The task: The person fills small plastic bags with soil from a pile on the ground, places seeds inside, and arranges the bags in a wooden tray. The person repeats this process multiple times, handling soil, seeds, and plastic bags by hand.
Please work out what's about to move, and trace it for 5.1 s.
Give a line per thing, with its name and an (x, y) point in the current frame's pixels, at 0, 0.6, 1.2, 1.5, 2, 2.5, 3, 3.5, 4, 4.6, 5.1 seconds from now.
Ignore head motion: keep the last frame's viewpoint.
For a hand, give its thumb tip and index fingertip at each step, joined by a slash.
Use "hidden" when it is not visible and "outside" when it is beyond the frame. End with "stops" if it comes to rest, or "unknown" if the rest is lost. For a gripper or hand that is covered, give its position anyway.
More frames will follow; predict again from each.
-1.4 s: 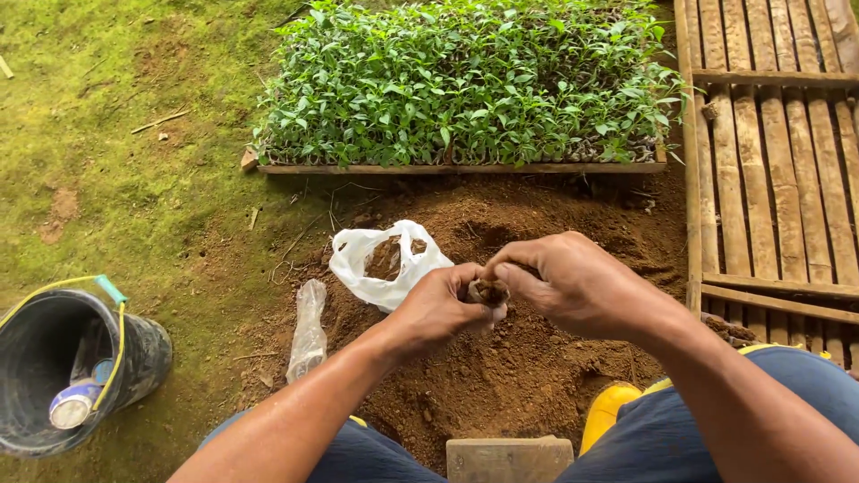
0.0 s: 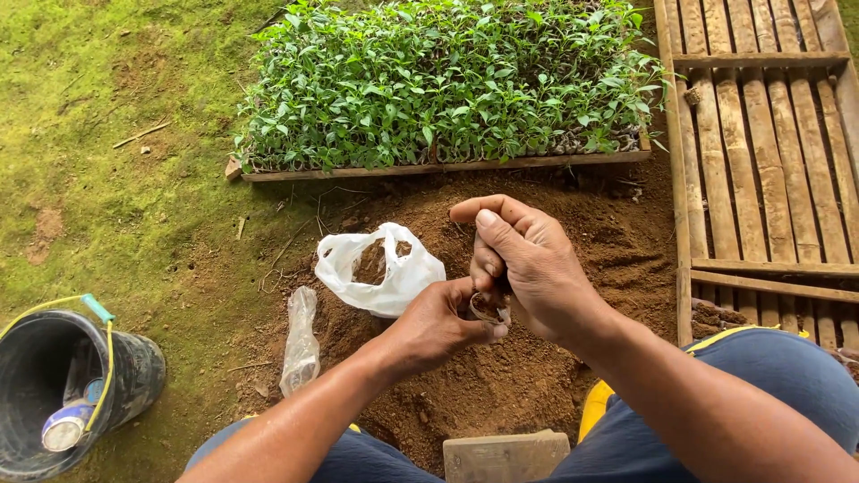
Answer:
small soil-filled plastic bag: (489, 307) (486, 310) (482, 296) (473, 289) (471, 287) (472, 289) (489, 311) (485, 303) (469, 292) stops
left hand: (511, 332)/(509, 314) (511, 340)/(479, 323) (502, 327)/(501, 306) (498, 313)/(491, 291) (494, 312)/(489, 290) (494, 320)/(492, 296) (509, 333)/(496, 317) (499, 328)/(493, 310) (494, 314)/(491, 292) (494, 309)/(479, 292) (492, 309)/(481, 294)
right hand: (480, 215)/(455, 209) (472, 227)/(447, 220) (484, 249)/(447, 265) (507, 267)/(474, 284) (514, 268)/(484, 286) (488, 266)/(452, 277) (476, 234)/(447, 224) (471, 251)/(441, 236) (495, 257)/(470, 273) (500, 272)/(463, 291) (498, 274)/(476, 279)

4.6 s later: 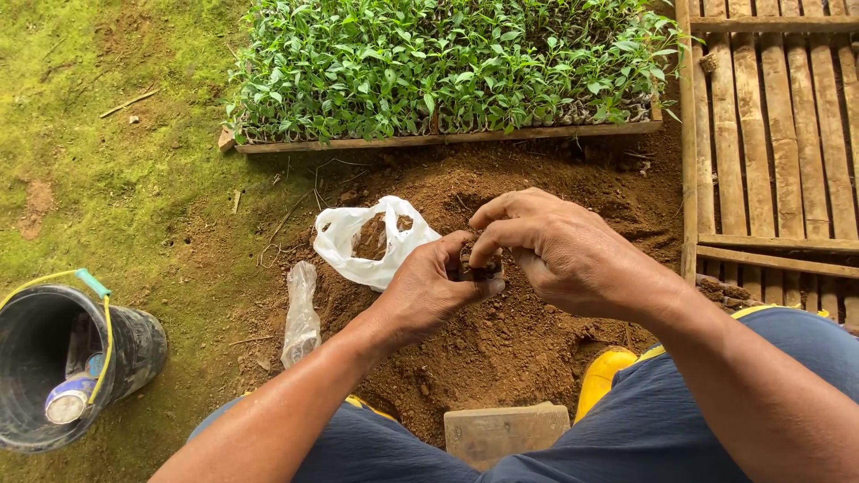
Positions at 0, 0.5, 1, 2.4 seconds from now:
right hand: (512, 249)/(473, 268) (510, 250)/(487, 256) (522, 259)/(480, 259) (526, 258)/(495, 255)

